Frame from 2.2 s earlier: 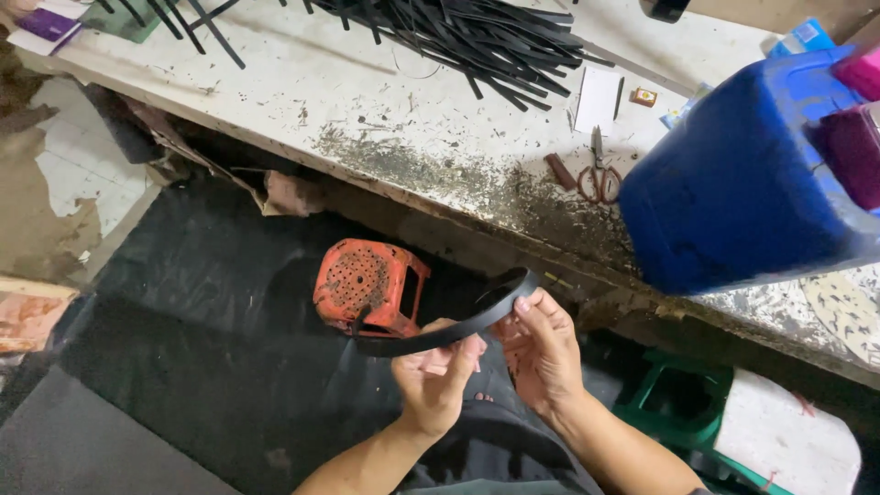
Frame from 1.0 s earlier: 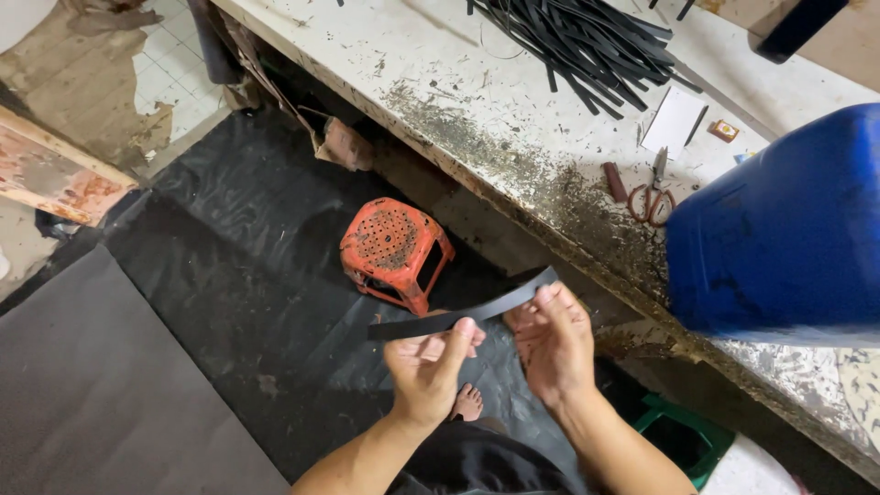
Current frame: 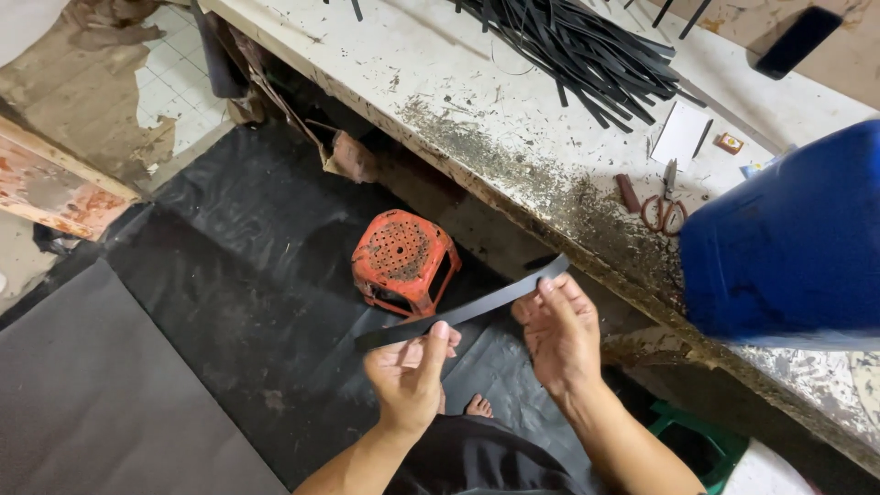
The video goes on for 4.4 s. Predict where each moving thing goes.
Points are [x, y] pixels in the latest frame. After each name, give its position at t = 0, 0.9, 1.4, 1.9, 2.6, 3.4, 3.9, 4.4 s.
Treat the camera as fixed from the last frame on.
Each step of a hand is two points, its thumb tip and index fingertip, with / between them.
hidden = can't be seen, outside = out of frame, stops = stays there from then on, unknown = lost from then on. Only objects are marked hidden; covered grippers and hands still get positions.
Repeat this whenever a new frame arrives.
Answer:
long black strap: [481, 304] [467, 250] [429, 220] [410, 127] [379, 15] outside outside outside
left hand: [442, 325]/[455, 339] [357, 320]/[371, 336] [347, 284]/[356, 296] [341, 170]/[348, 185] [313, 36]/[295, 76] outside/[309, 10] unknown
right hand: [541, 282]/[545, 296] [550, 229]/[557, 234] [474, 212]/[483, 227] [451, 115]/[465, 129] outside/[430, 12] outside outside outside

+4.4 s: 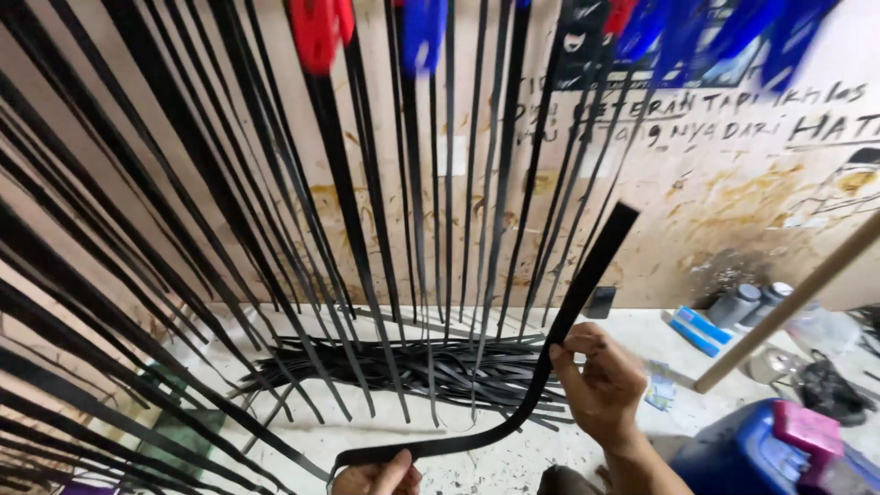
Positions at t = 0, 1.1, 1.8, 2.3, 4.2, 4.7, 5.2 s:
long black strap: [512, 424] [562, 315] [609, 240] [587, 239] [572, 225] [600, 207] [600, 207]
red clothespin: [619, 14] [619, 14] [619, 14] outside outside stops
blue clothespin: hidden outside outside outside outside outside [752, 4]
right hand: [553, 349]/[565, 360] [585, 247]/[593, 258] [658, 161]/[666, 161] outside outside outside outside

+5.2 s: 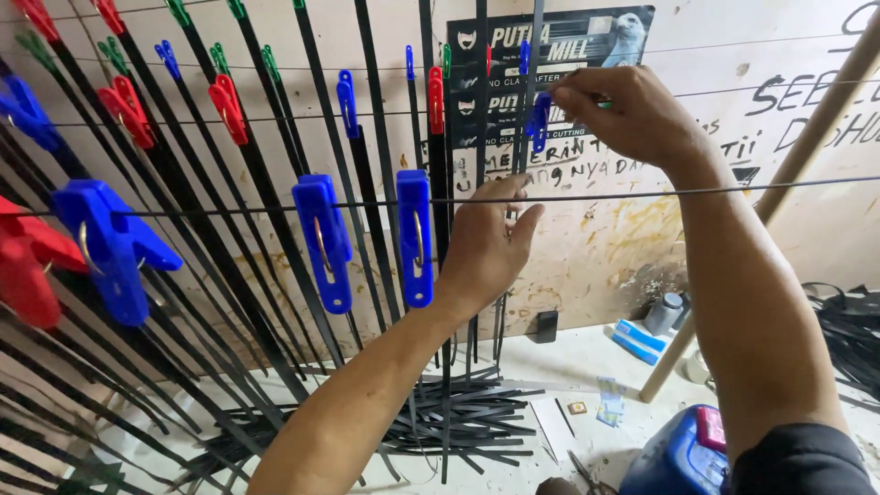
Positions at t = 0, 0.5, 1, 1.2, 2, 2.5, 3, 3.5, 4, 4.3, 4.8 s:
left hand: [539, 208]/[528, 173] [536, 300]/[527, 265] [510, 467]/[510, 443] outside outside outside outside outside [521, 487]/[522, 494] [505, 470]/[506, 476] [496, 457]/[497, 460]
right hand: [554, 96]/[548, 95] [603, 154]/[593, 150] [546, 424]/[542, 423] [538, 481]/[534, 485] outside outside outside outside [513, 474]/[513, 472] [491, 463]/[492, 458] [492, 466]/[494, 458]

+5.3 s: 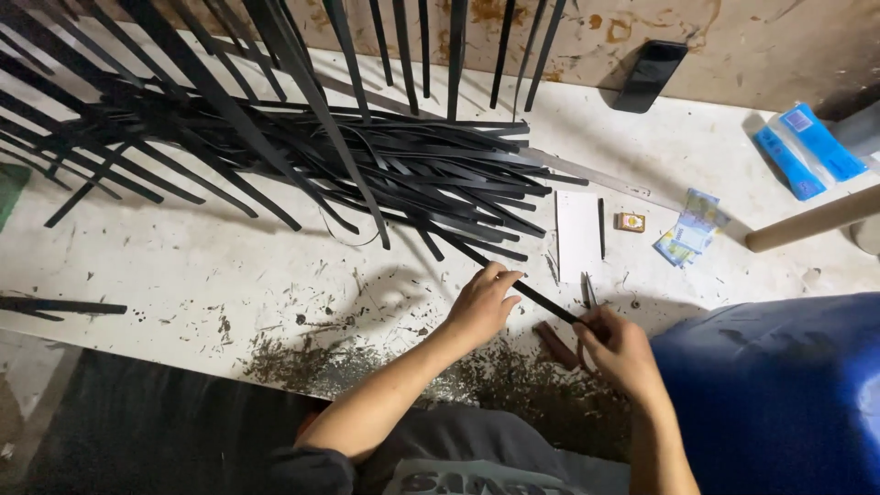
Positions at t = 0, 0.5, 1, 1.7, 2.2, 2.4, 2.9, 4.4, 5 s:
long black strap: [474, 256] [502, 314] [710, 350] outside outside outside outside outside outside
left hand: [517, 299]/[519, 279] [651, 383]/[643, 374] [793, 459]/[790, 427] outside outside outside outside outside outside
right hand: [576, 332]/[575, 329] [682, 392]/[694, 354] [753, 467]/[752, 458] outside outside outside outside outside outside

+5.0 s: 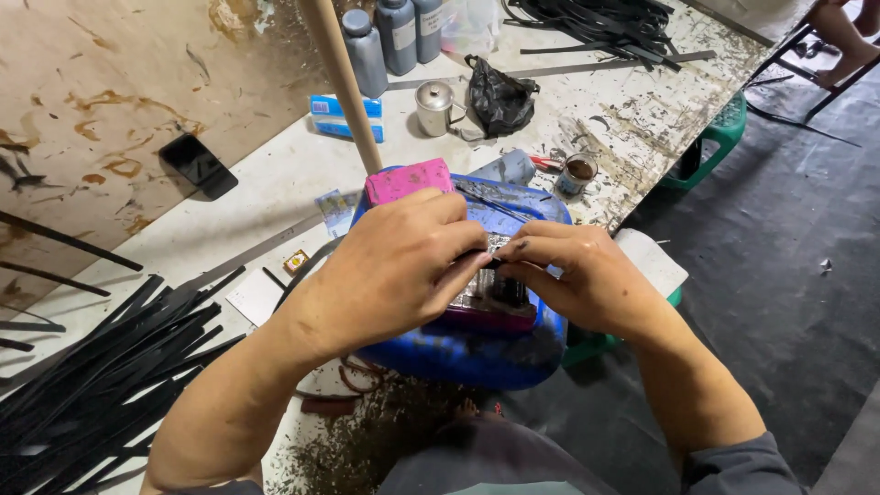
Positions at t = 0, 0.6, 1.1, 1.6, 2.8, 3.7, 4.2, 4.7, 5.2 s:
long black strap: [494, 261] [366, 215] [375, 215] [375, 218] [480, 260] [511, 266] [515, 264] stops
left hand: [491, 261]/[466, 258] [513, 248]/[495, 248] [511, 253]/[500, 251] [525, 254]/[507, 251] [462, 262]/[457, 254] [500, 268]/[493, 271] [491, 265]/[486, 269] [486, 260]/[486, 263] [485, 262]/[483, 266]
right hand: [503, 269]/[496, 263] [509, 260]/[511, 257] [511, 259]/[519, 264] [521, 266]/[524, 266] [505, 267]/[506, 263] [522, 268]/[528, 266] [537, 269]/[548, 271] [551, 273]/[560, 273] [549, 267]/[556, 273]

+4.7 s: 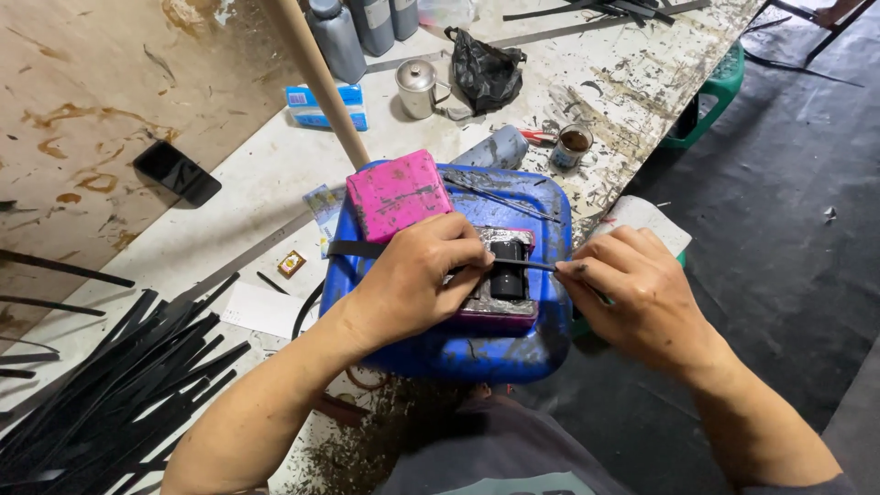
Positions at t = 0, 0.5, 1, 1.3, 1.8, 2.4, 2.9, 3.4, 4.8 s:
right hand: [555, 273]/[565, 273] [552, 267]/[560, 273] [546, 266]/[546, 268] [535, 265]/[537, 271] [549, 268]/[548, 270] [550, 266]/[555, 271] [545, 267]/[549, 270] [543, 263]/[550, 272] [556, 272]/[566, 281]

